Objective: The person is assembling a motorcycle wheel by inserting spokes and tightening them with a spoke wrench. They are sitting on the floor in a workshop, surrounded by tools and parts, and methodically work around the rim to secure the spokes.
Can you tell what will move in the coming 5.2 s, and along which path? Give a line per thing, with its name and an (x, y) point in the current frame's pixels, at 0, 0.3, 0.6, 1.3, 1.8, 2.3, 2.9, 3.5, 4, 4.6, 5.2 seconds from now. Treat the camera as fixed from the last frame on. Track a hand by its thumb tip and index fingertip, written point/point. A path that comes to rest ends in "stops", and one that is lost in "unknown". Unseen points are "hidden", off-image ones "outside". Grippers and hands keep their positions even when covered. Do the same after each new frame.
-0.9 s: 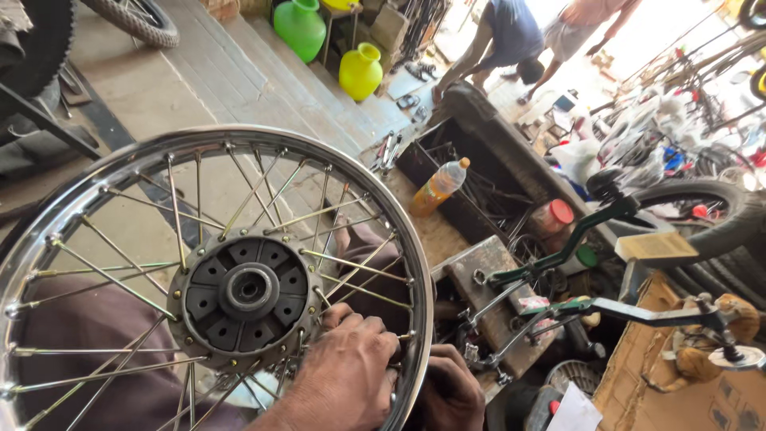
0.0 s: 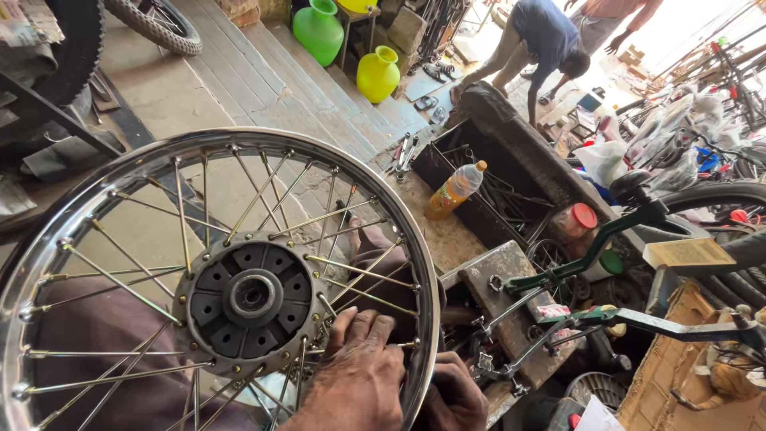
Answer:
chrome spoked motorcycle wheel: (243, 303) (239, 302) (235, 302) (241, 294) (241, 295) (240, 295) (236, 294) stops
left hand: (391, 382)/(390, 356) (392, 379)/(389, 357) (387, 379)/(387, 351) (395, 378)/(391, 354) (395, 372)/(391, 354) (393, 375)/(390, 355) (366, 360)/(383, 342) (392, 379)/(390, 360) (382, 379)/(382, 364) stops

